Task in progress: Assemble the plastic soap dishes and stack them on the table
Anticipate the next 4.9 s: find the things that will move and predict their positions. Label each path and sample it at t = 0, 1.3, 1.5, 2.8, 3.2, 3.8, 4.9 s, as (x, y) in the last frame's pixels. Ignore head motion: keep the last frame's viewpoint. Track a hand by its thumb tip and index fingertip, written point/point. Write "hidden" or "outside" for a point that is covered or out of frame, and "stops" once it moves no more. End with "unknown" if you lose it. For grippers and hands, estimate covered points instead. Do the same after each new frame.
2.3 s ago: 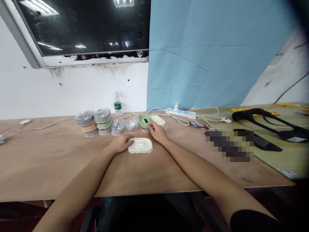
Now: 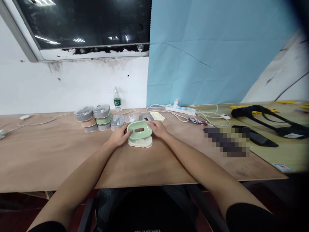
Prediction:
green slotted soap dish body: (140, 130) (139, 137) stops
clear soap dish lid: (131, 118) (131, 121) (132, 122) (137, 129) (138, 132) (140, 133) (140, 134)
left hand: (132, 130)/(132, 124) (130, 128)/(131, 122) (130, 128)/(130, 127) (129, 127)/(130, 124) (133, 133)/(130, 132) (134, 135)/(132, 132) (138, 140)/(138, 130)
right hand: (148, 123)/(153, 129) (146, 129)/(145, 127) (146, 129)/(145, 129) (143, 126)/(145, 123) (146, 125)/(146, 126) (147, 128)/(147, 128) (147, 125)/(149, 129)

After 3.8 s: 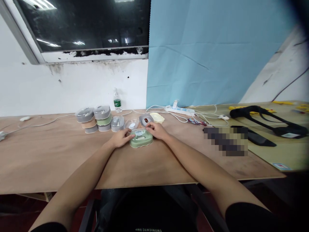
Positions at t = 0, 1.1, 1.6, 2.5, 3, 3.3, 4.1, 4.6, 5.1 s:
green slotted soap dish body: (141, 139) (141, 139) (140, 136) (118, 119) stops
clear soap dish lid: (140, 133) (139, 135) (139, 133) (117, 116) stops
cream soap dish base: (157, 117) (157, 117) (157, 117) (157, 117) (156, 117) (156, 116) (150, 110) (142, 146) (142, 146)
left hand: (134, 135)/(132, 133) (138, 141)/(138, 131) (136, 148)/(138, 128) (122, 125)/(113, 116) (119, 124)/(112, 115) (128, 129)/(126, 121) (129, 134)/(131, 130) (129, 133)/(130, 130) (132, 132)/(131, 124)
right hand: (147, 129)/(146, 129) (147, 126)/(148, 130) (147, 124)/(149, 130) (155, 117)/(153, 122) (161, 119)/(160, 118) (158, 123)/(155, 121) (155, 118)/(157, 117) (145, 130)/(146, 130) (149, 126)/(150, 123)

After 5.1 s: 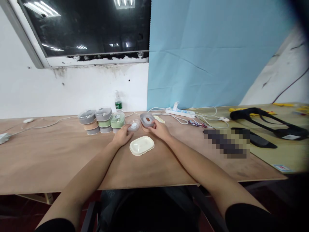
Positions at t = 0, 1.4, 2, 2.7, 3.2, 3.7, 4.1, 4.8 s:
gray slotted soap dish body: (147, 120) (141, 134) (143, 141) (143, 143) (141, 139) stops
left hand: (133, 133)/(132, 125) (135, 134)/(133, 127) (138, 140)/(137, 137) (139, 145)/(138, 136) (133, 136)/(134, 134) (131, 131)/(131, 131) (131, 132)/(128, 131) (128, 127)/(125, 127)
right hand: (150, 127)/(151, 124) (147, 127)/(152, 136) (146, 133)/(150, 137) (146, 134)/(147, 135) (149, 128)/(148, 127) stops

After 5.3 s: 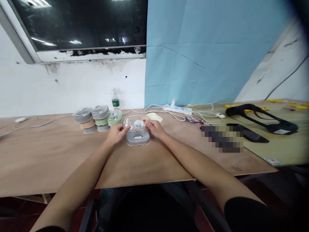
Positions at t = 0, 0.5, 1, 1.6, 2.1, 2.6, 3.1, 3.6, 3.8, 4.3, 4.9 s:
gray slotted soap dish body: (138, 137) (138, 137) (139, 140) (138, 137) (138, 138) (137, 138) (138, 137) (139, 136) (139, 136) (115, 115) (114, 115)
clear soap dish lid: (137, 124) (138, 133) (138, 135) (138, 132) (137, 133) (137, 133) (138, 133) (139, 133) (139, 132) (114, 111) (113, 111)
left hand: (129, 127)/(125, 133) (131, 132)/(124, 143) (132, 133)/(124, 144) (131, 131)/(125, 142) (131, 132)/(125, 142) (131, 135)/(128, 134) (131, 134)/(129, 132) (135, 149)/(135, 129) (135, 146)/(135, 127) (121, 123)/(109, 111) (117, 121)/(105, 112)

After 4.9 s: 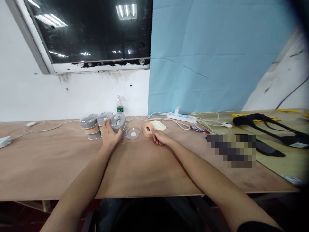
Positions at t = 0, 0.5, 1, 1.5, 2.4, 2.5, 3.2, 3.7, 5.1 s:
cream soap dish base: (158, 125) (158, 125) (158, 125) (157, 125) (159, 121) (158, 120) (143, 147) (140, 146) (141, 150)
peach slotted soap dish body: (148, 130) (148, 130) (148, 130) (148, 130) (148, 130) (148, 130) (148, 130) (148, 130) (141, 143)
left hand: (121, 128)/(110, 119) (120, 125)/(107, 118) (126, 131)/(123, 126) (129, 133)/(127, 128) (131, 136)/(130, 132) (131, 137)/(131, 132) (137, 142)/(135, 139) (134, 141)/(132, 141) (134, 139)/(133, 138)
right hand: (151, 128)/(155, 140) (150, 128)/(155, 140) (154, 128)/(157, 134) (160, 132)/(158, 128) (162, 127)/(163, 127) (159, 126)/(163, 126) (146, 138)/(152, 141) (150, 137)/(148, 133) (147, 135)/(147, 139)

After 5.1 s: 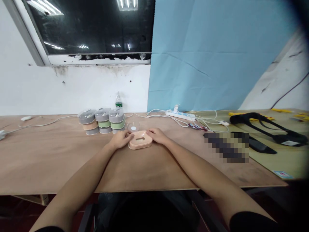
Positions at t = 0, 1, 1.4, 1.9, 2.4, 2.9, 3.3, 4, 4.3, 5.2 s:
peach slotted soap dish body: (140, 139) (139, 141) (140, 140) (141, 138) (141, 138) (141, 138) (142, 136) (137, 136) (136, 132) (133, 130)
clear soap dish lid: (133, 128) (133, 129) (136, 122) (140, 125) (141, 131) (141, 133) (141, 132) (137, 131) (136, 128) (132, 125)
left hand: (133, 135)/(132, 134) (127, 133)/(129, 132) (131, 132)/(128, 128) (128, 129)/(127, 128) (132, 130)/(130, 134) (133, 132)/(129, 140) (136, 134)/(130, 142) (136, 138)/(132, 129) (134, 138)/(133, 130) (136, 140)/(133, 126)
right hand: (146, 131)/(146, 135) (146, 134)/(146, 138) (147, 134)/(148, 137) (148, 127)/(148, 120) (149, 127)/(152, 134) (149, 130)/(153, 137) (148, 129)/(151, 130) (143, 135)/(142, 131) (143, 137)/(141, 127) (140, 140)/(137, 135)

